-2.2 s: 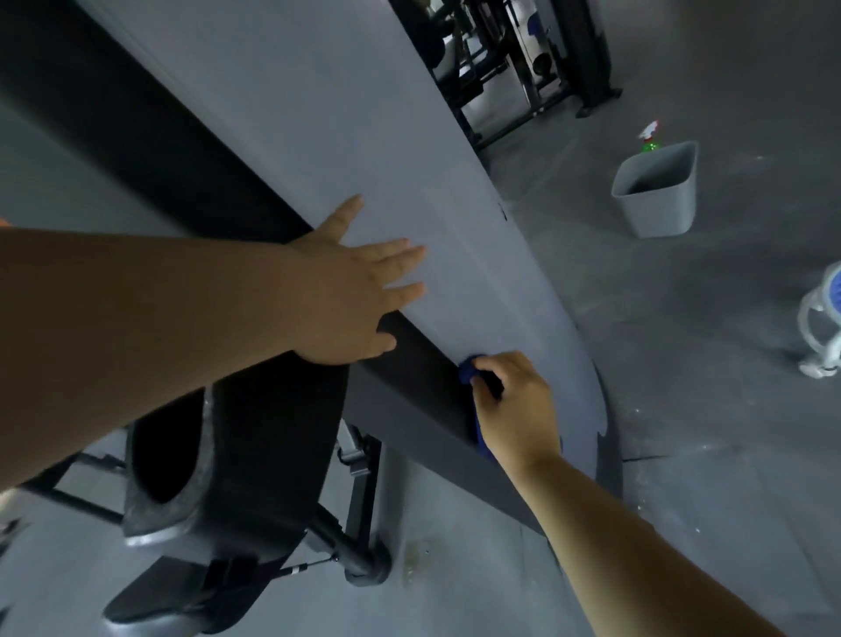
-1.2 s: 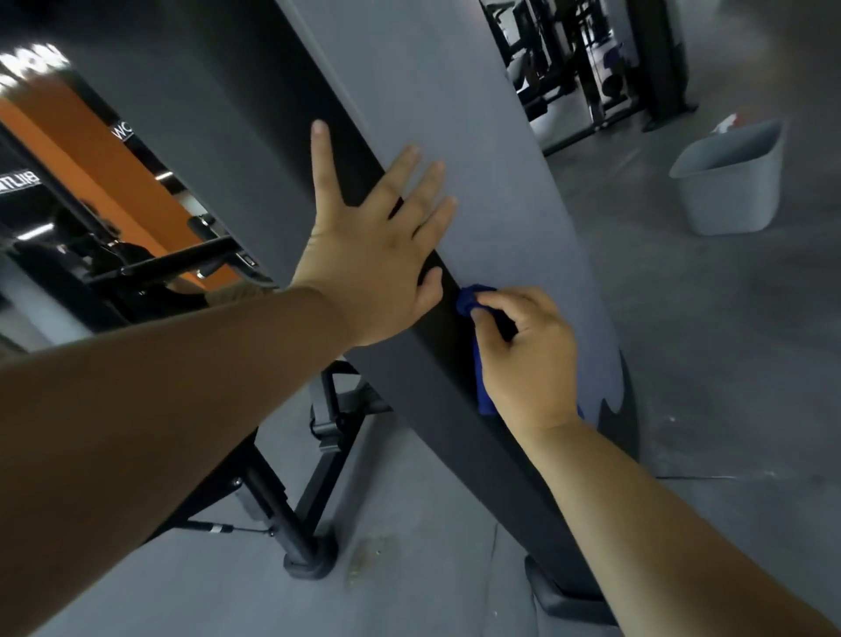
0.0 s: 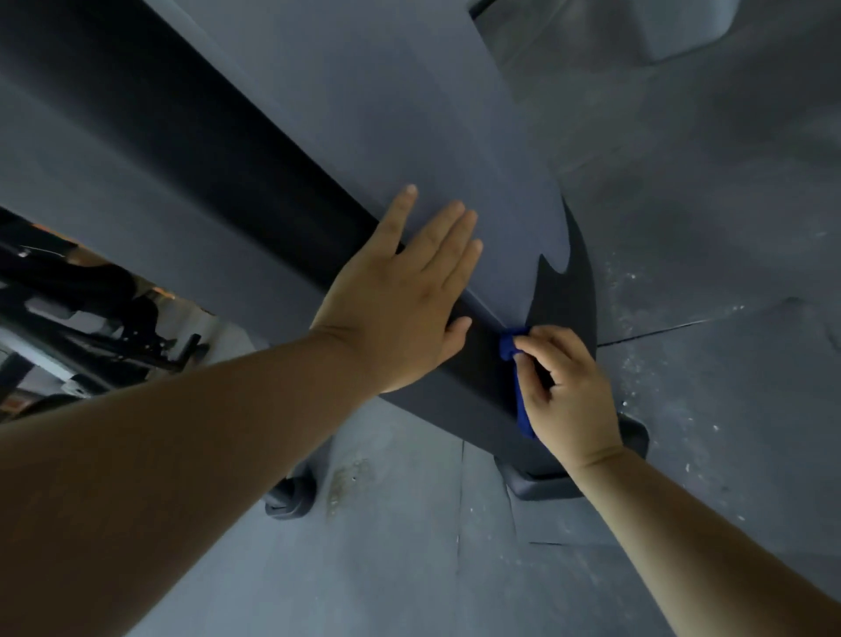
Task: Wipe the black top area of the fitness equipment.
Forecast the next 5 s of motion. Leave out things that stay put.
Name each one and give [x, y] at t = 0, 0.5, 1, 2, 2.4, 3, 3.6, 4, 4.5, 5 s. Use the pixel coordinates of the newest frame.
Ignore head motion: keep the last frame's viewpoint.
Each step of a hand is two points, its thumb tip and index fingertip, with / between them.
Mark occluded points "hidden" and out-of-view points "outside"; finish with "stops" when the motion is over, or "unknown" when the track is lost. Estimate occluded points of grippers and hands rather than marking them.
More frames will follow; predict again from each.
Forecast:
blue cleaning cloth: [520, 381] [562, 417] [582, 441] [602, 461] [604, 447] hidden hidden hidden hidden hidden
left hand: [477, 311]/[484, 218] [528, 360]/[539, 279] [552, 382]/[565, 311] [555, 383]/[564, 313] [556, 384]/[559, 330] unknown
right hand: [527, 348]/[517, 337] [569, 388]/[558, 380] [594, 411]/[581, 406] [608, 423]/[595, 416] [618, 411]/[599, 407] unknown

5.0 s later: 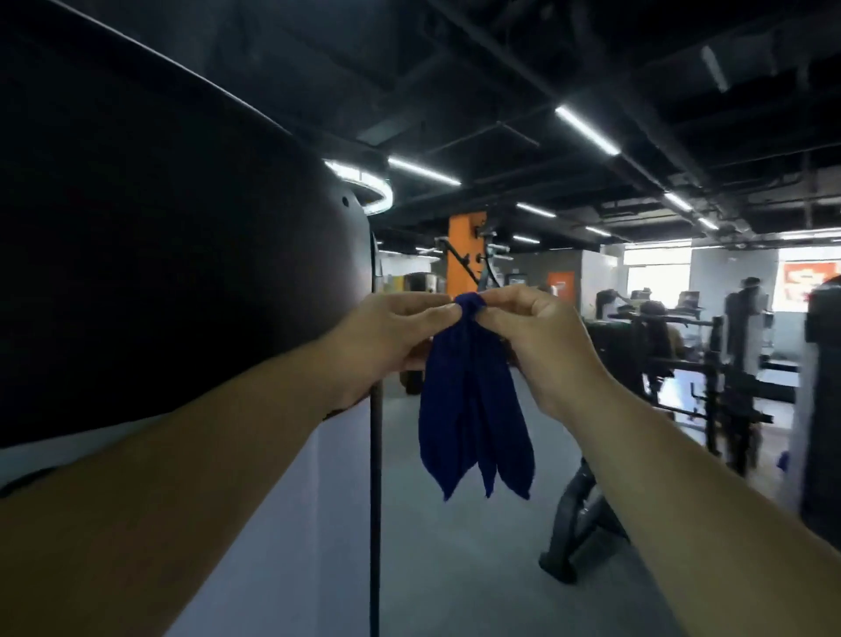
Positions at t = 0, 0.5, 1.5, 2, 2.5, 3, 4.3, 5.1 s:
blue cleaning cloth: [473, 397] [392, 326] [370, 291] [357, 266] [382, 285] [383, 323] [392, 388] [418, 445]
left hand: [453, 308]/[466, 305] [401, 258]/[392, 255] [372, 213]/[364, 208] [353, 217]/[339, 224] [370, 215]/[359, 220] [373, 245]/[361, 228] [374, 332]/[368, 313] [381, 392]/[366, 382]
right hand: [472, 310]/[470, 303] [411, 275]/[408, 269] [361, 251]/[347, 233] [366, 259]/[350, 232] [377, 262]/[346, 235] [381, 254]/[356, 226] [380, 319]/[378, 278] [373, 336]/[370, 302]

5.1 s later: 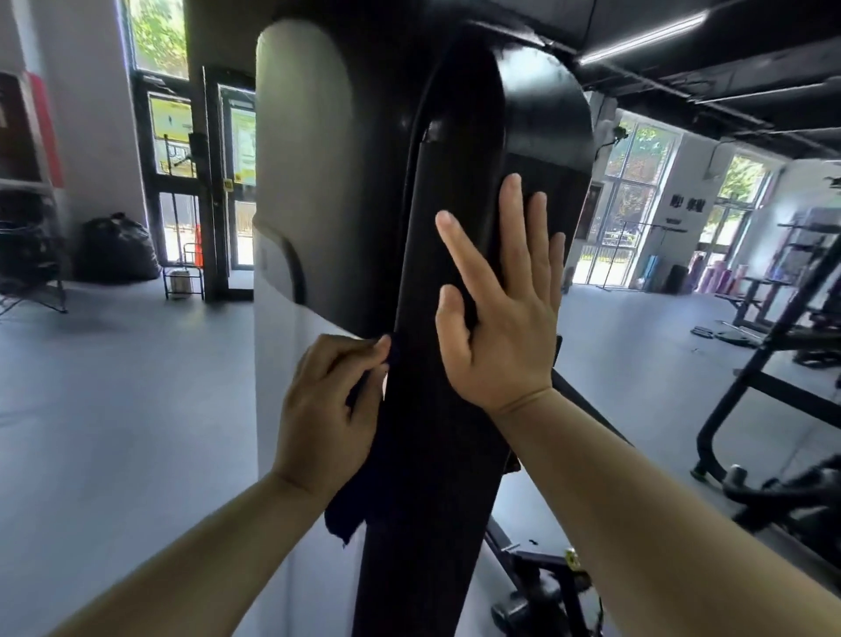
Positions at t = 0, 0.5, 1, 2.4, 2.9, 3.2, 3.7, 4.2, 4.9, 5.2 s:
blue cleaning cloth: [357, 493] [355, 528] [358, 528] [363, 484] [355, 540] [350, 562] [347, 591] [349, 621] outside outside
left hand: [379, 359]/[384, 331] [374, 389]/[377, 366] [375, 393]/[382, 369] [367, 466]/[370, 452] [361, 527]/[366, 516] [351, 544]/[358, 528] [354, 570]/[356, 552] [357, 608]/[358, 593] outside outside
right hand: [451, 280]/[453, 207] [452, 283]/[440, 237] [413, 311]/[387, 303] [389, 395]/[366, 371] [370, 469]/[357, 428] [373, 470]/[351, 433] [372, 530]/[350, 487] [368, 557]/[345, 507] [363, 577]/[343, 539] [366, 607]/[353, 569]

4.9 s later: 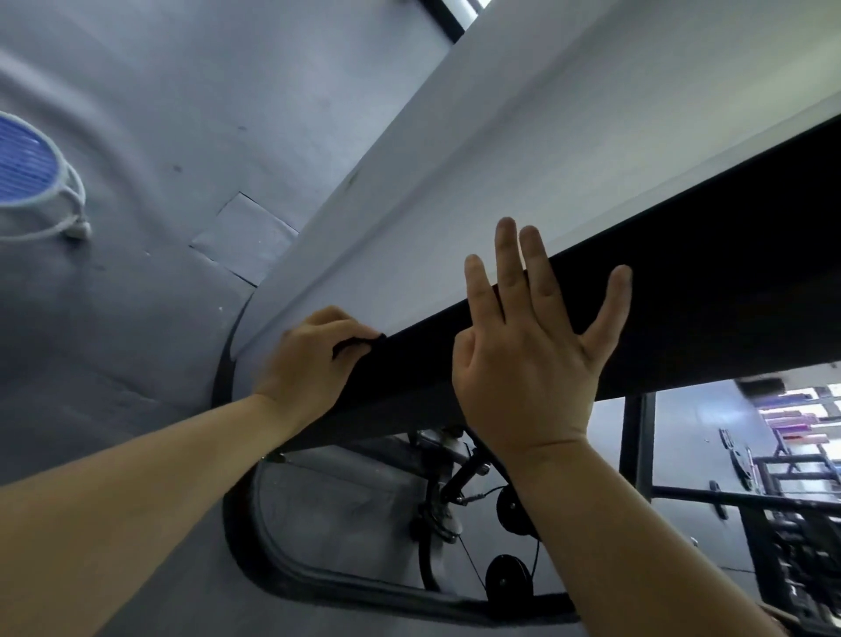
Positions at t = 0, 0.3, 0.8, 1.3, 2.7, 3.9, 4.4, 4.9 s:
blue cleaning cloth: [352, 344] [349, 354] [322, 357] [301, 371] [249, 403] [215, 419] [210, 423] [206, 425]
left hand: [361, 343]/[373, 336] [361, 352]/[367, 346] [336, 356]/[349, 349] [316, 369]/[324, 361] [260, 400]/[268, 391] [227, 420]/[226, 418] [217, 426]/[219, 421] [214, 429]/[214, 426]
right hand: [490, 304]/[491, 250] [461, 331]/[461, 290] [412, 366]/[420, 320] [367, 371]/[371, 336] [280, 393]/[297, 357] [232, 408]/[236, 374] [224, 411]/[229, 378] [224, 409]/[228, 380]

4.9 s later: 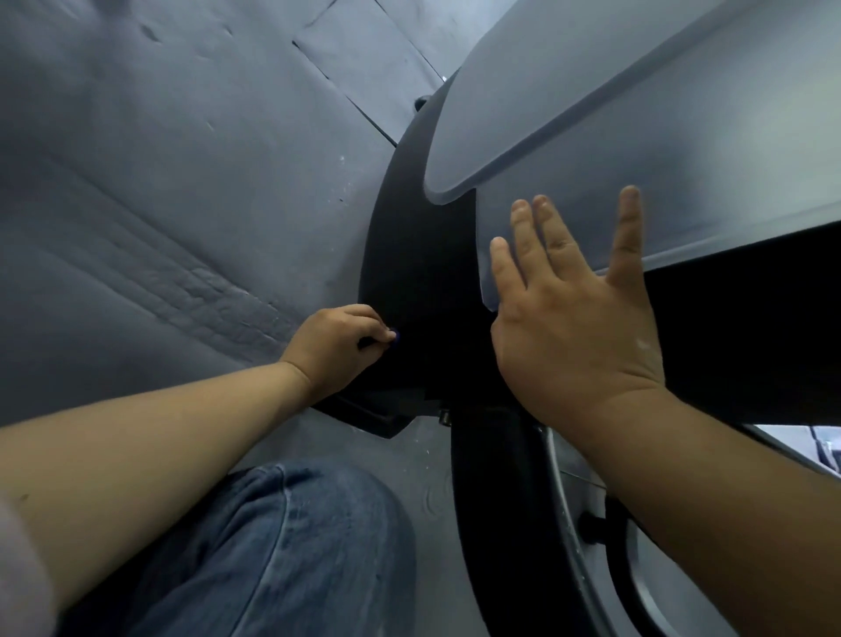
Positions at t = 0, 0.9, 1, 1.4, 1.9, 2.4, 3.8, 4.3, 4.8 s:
blue cleaning cloth: [371, 341] [376, 343] [367, 345] [356, 328] hidden hidden hidden hidden hidden
left hand: [386, 351]/[387, 345] [388, 343]/[392, 337] [383, 346]/[386, 338] [358, 333]/[370, 312] unknown
right hand: [505, 289]/[500, 217] [496, 292]/[508, 231] [498, 294]/[510, 232] [501, 306]/[504, 272] unknown

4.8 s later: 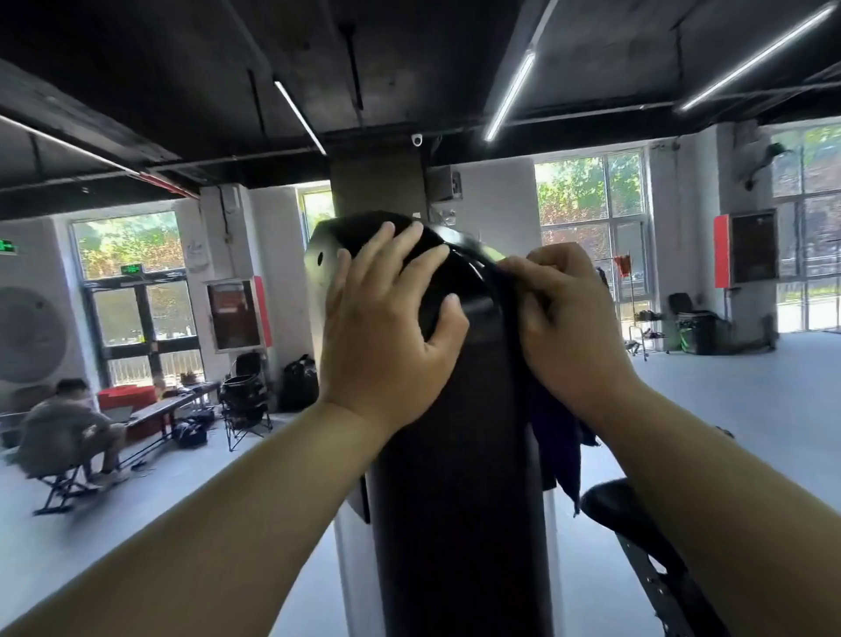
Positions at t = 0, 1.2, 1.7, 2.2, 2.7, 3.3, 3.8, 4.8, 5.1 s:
blue cleaning cloth: [552, 420] [569, 530] [574, 578] outside [569, 614] outside outside outside outside
left hand: [448, 292]/[437, 245] [491, 386]/[516, 322] [513, 425]/[521, 377] [520, 437]/[527, 392] [539, 524]/[526, 469] [556, 568]/[518, 486] [563, 613]/[529, 559] outside/[592, 636] outside
right hand: [523, 292]/[495, 265] [549, 393]/[537, 369] [552, 430]/[545, 407] [561, 536]/[546, 511] [564, 611]/[557, 595] outside/[556, 619] outside outside outside

